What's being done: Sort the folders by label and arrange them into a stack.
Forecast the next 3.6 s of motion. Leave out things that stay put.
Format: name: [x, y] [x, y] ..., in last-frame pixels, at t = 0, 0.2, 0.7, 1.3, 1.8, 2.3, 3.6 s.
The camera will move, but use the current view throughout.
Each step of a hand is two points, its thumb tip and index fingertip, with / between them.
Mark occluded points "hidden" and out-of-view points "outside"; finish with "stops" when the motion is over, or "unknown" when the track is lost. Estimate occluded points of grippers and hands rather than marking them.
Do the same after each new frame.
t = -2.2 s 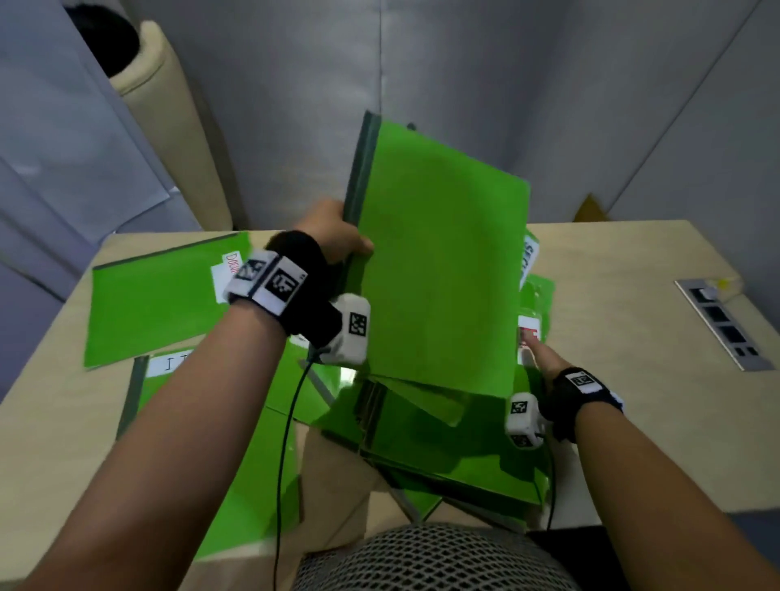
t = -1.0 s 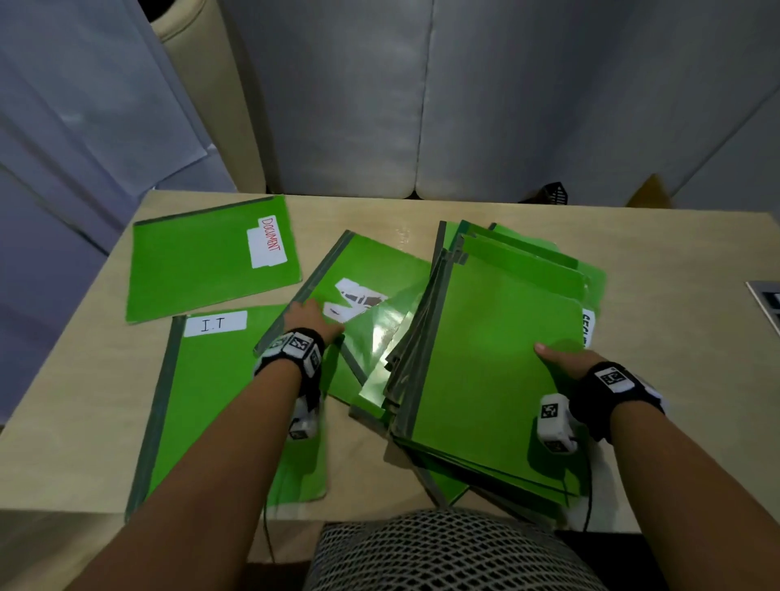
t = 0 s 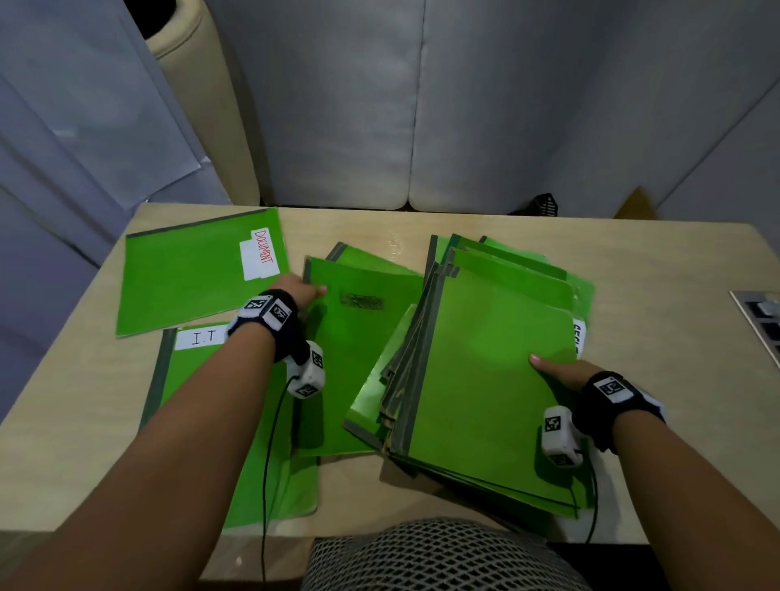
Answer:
green folder with dark smudged label: [351, 356] [350, 357] [350, 337] [368, 288] [484, 394] [515, 416] [515, 416]
green folder labelled H.R: hidden hidden hidden hidden [362, 321] [362, 321] [378, 333]
left hand: [327, 290]/[304, 290] [324, 350]/[299, 337] [315, 323]/[298, 307] [339, 227]/[343, 208] [422, 322]/[406, 307] [346, 369]/[337, 379] [370, 406]/[365, 409]
right hand: [527, 359]/[561, 383] [524, 355]/[564, 379] [528, 360]/[557, 391] [524, 358]/[550, 380] [556, 327]/[557, 356] [526, 348]/[554, 365] [544, 340]/[580, 359]

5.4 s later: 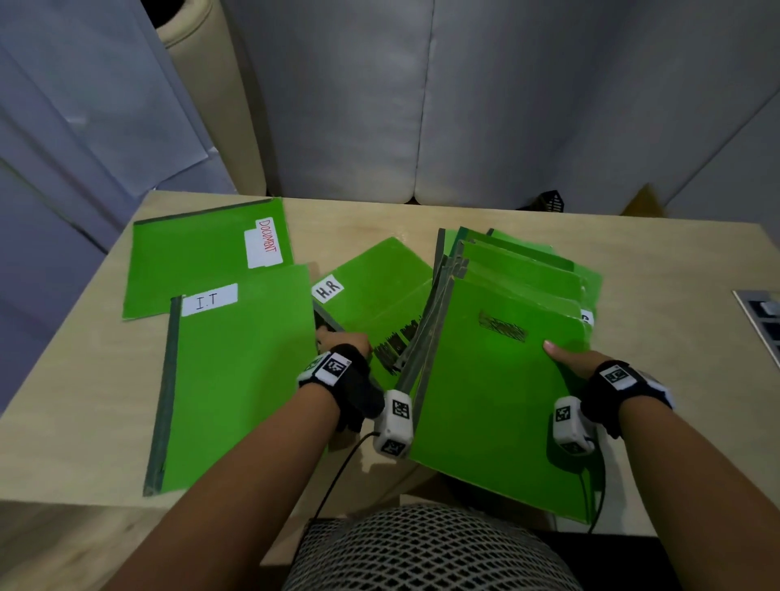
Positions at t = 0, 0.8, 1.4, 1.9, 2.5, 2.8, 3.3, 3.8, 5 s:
green folder labelled H.R: [369, 292] [394, 197] [413, 106] [479, 147] [415, 294] [398, 354] stops
green folder with black scribbles: [396, 341] [359, 311] [353, 227] [422, 285] [476, 400] [479, 386] stops
green folder labelled I.T: [238, 375] [238, 375] [238, 375] [238, 375] [238, 375] [238, 375] [284, 377] [306, 382] [306, 382]
green folder labelled DOCUMENT: [210, 253] [210, 253] [210, 253] [210, 253] [210, 253] [210, 253] [210, 253] [179, 242] [150, 224]
left hand: [365, 341]/[340, 331] [349, 206]/[341, 190] [362, 84]/[359, 42] [405, 142]/[390, 122] [390, 359]/[379, 333] [381, 333]/[360, 335] [368, 356]/[354, 343] [250, 298]/[228, 292] [235, 263]/[237, 257]
right hand: [540, 342]/[574, 366] [542, 344]/[569, 365] [534, 324]/[543, 349] [547, 323]/[545, 352] [510, 350]/[548, 362] [533, 334]/[550, 357] [535, 334]/[554, 360] [531, 334]/[550, 367] [535, 335]/[548, 376]

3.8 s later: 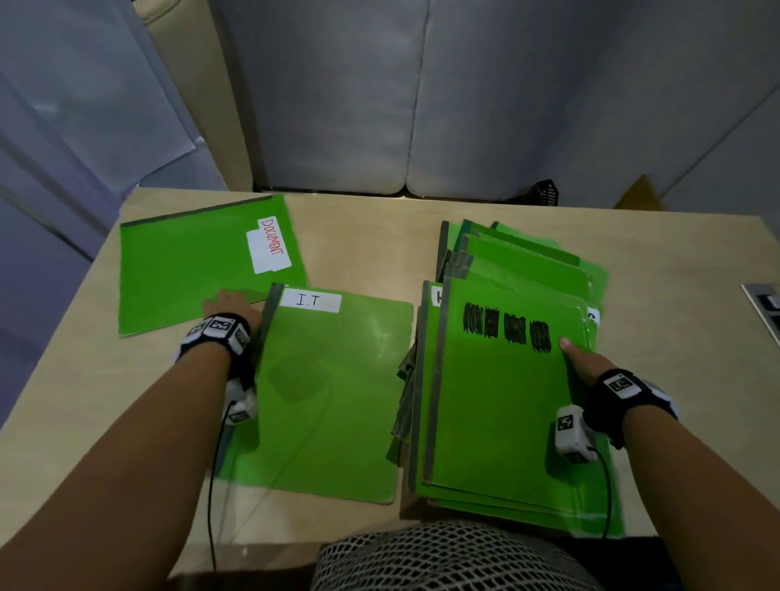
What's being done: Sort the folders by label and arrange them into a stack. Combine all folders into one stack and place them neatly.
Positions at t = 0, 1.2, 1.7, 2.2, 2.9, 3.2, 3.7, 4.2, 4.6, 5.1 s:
green folder labelled I.T: [325, 392] [325, 392] [325, 392] [321, 475] [331, 231] [437, 462] [454, 486] hidden hidden hidden
green folder labelled DOCUMENT: [207, 262] [181, 249] [292, 388] [349, 390] [407, 234] [585, 434] [599, 424] [629, 388] [599, 332] [639, 364]
stack of green folders: [512, 378] [512, 378] [512, 378] [512, 378] [512, 378] [512, 378] [501, 381] [483, 323] [486, 216] [479, 241]
left hand: [261, 306]/[234, 300] [245, 270]/[245, 263] [376, 358]/[373, 355] [287, 378]/[233, 351] [330, 180]/[304, 155] [417, 322]/[392, 302] [463, 336]/[414, 337] [426, 308]/[428, 308] [422, 241]/[406, 229] [427, 286]/[395, 235]
right hand: [556, 336]/[572, 367] [559, 337]/[570, 376] [561, 335]/[572, 363] [559, 337]/[573, 363] [562, 339]/[573, 364] [594, 322]/[580, 350] [541, 346]/[560, 361] [541, 289]/[560, 288] [553, 232]/[580, 216] [545, 268]/[562, 227]

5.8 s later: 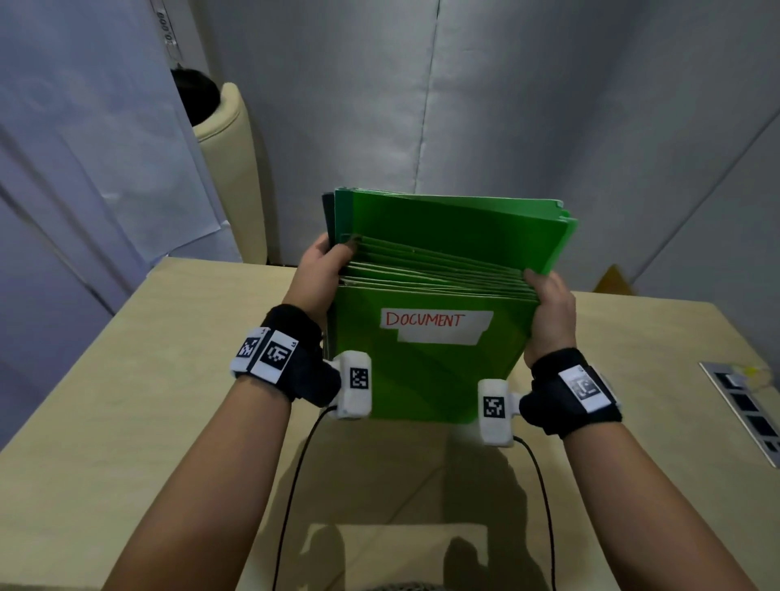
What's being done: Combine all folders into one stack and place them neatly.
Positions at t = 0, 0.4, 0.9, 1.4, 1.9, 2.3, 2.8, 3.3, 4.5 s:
green folder labelled DOCUMENT: [427, 353] [423, 355] [425, 352] [429, 355] [422, 357] [416, 350] [415, 348] [415, 346] [545, 384]
stack of green folders: [433, 307] [430, 309] [432, 308] [436, 310] [429, 306] [423, 304] [426, 303] [432, 301] [539, 378]
left hand: [355, 248]/[364, 236] [362, 242]/[365, 244] [338, 182]/[387, 213] [363, 180]/[383, 220] [377, 317]/[349, 279] [359, 370]/[363, 321] [350, 354]/[347, 309] [366, 361]/[356, 314] [518, 374]/[482, 375]
right hand: [522, 269]/[512, 263] [517, 262]/[502, 254] [557, 187]/[500, 225] [533, 202]/[501, 234] [485, 317]/[496, 300] [461, 367]/[479, 331] [453, 363]/[492, 340] [451, 370]/[492, 344] [597, 397]/[608, 396]

